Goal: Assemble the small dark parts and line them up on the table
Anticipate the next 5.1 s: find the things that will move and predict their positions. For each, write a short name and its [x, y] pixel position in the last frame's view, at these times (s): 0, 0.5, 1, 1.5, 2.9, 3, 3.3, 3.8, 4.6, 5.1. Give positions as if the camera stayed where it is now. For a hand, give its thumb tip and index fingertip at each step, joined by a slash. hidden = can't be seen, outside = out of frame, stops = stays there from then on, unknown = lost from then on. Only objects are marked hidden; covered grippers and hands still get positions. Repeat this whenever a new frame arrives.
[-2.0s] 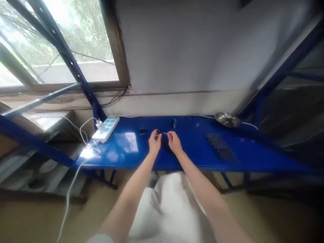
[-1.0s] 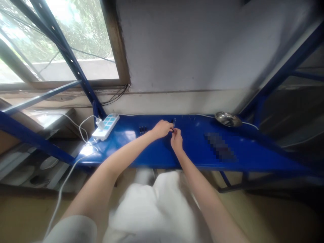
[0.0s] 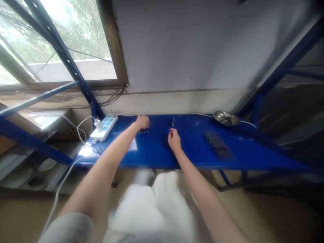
small dark part with metal tip: [171, 124] [171, 124] [171, 124] [171, 124] [171, 124] [171, 124] [171, 124] [171, 125] [165, 135] [165, 135]
left hand: [147, 128]/[148, 127] [148, 129]/[148, 127] [164, 120]/[167, 118] [169, 129]/[171, 119] [158, 136]/[157, 136] [158, 136]/[157, 136] [158, 136]/[157, 136] [158, 136]/[157, 136] [158, 136]/[158, 135] [159, 136]/[159, 131]
right hand: [170, 133]/[169, 130] [170, 133]/[169, 130] [171, 132]/[170, 130] [173, 132]/[172, 129] [175, 130]/[175, 129] [174, 129]/[175, 128] [172, 126]/[174, 126] [172, 127]/[172, 128] [167, 135]/[166, 136] [167, 135]/[167, 137]

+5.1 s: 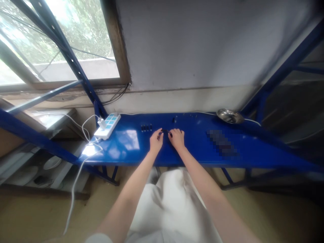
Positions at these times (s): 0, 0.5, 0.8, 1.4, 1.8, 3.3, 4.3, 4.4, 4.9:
small dark part with metal tip: [169, 133] [169, 133] [168, 132] [166, 134] [166, 133] [156, 127] stops
left hand: [162, 134]/[162, 129] [165, 138]/[168, 129] [164, 137]/[168, 129] [164, 135]/[165, 133] [164, 135]/[165, 133] [153, 132]/[155, 134] stops
right hand: [170, 133]/[170, 135] [170, 133]/[170, 134] [170, 133]/[170, 134] [169, 133]/[168, 135] [169, 134]/[168, 136] [156, 130]/[156, 130] [177, 122]/[177, 122] [179, 122]/[180, 121] [171, 123]/[175, 121]

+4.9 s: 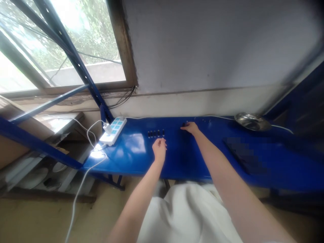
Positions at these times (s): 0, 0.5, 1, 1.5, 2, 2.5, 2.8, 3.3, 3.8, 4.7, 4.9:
small dark part with metal tip: [184, 125] [183, 127] [178, 141] [171, 142] [174, 141] [175, 140] [177, 140] [177, 143] [178, 139] [168, 133] [167, 132]
left hand: [163, 139]/[166, 142] [168, 141]/[170, 141] [174, 145]/[178, 136] [168, 142]/[168, 139] [167, 142]/[168, 139] [167, 141]/[168, 137] [173, 145]/[177, 138] [174, 145]/[177, 141] [164, 140]/[167, 143] stops
right hand: [180, 128]/[185, 125] [180, 127]/[181, 128] [178, 138]/[176, 138] [173, 140]/[174, 140] [178, 138]/[176, 138] [178, 139]/[177, 138] [180, 139]/[177, 136] [179, 140]/[177, 138] [176, 138]/[176, 138] [167, 137]/[169, 132] [175, 138]/[176, 135]

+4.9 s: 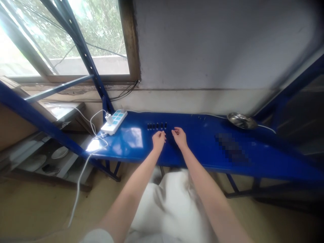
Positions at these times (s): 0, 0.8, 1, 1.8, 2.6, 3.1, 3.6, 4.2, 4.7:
small dark part with metal tip: [166, 125] [166, 125] [166, 125] [166, 125] [166, 125] [167, 126] [167, 126] [168, 132] [168, 133]
right hand: [173, 131]/[174, 128] [176, 133]/[175, 134] [176, 133]/[175, 133] [176, 133]/[175, 134] [175, 133]/[173, 133] [166, 129]/[166, 127] [166, 127]/[166, 127] [171, 133]/[169, 130] [175, 130]/[173, 135]

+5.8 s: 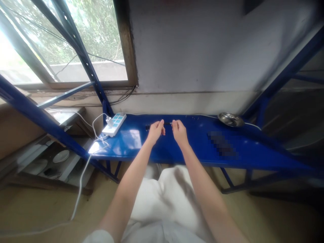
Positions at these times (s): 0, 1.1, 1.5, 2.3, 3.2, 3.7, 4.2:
small dark part with metal tip: [166, 124] [166, 124] [169, 125] [184, 122] [181, 120] stops
left hand: [164, 120]/[164, 129] [166, 122]/[164, 124] [168, 124]/[167, 126] [161, 133]/[162, 137] stops
right hand: [174, 121]/[172, 127] [166, 125]/[166, 127] [166, 128]/[167, 129] [182, 123]/[184, 125] [180, 124]/[181, 124] [182, 125]/[181, 124] unknown

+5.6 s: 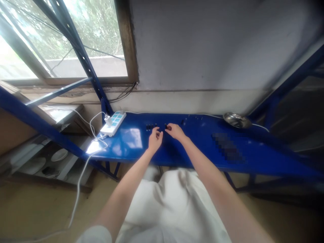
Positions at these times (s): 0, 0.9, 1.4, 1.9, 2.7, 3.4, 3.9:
left hand: [162, 132]/[160, 128] [165, 125]/[165, 128] [164, 121]/[165, 128] [163, 122]/[164, 128] [164, 122]/[163, 129] [167, 125]/[165, 128] [168, 127]/[168, 128]
right hand: [166, 130]/[166, 130] [172, 122]/[171, 124] [171, 121]/[171, 125] [173, 122]/[172, 125] [172, 123]/[172, 126] [168, 128]/[167, 128] [164, 132]/[166, 134]

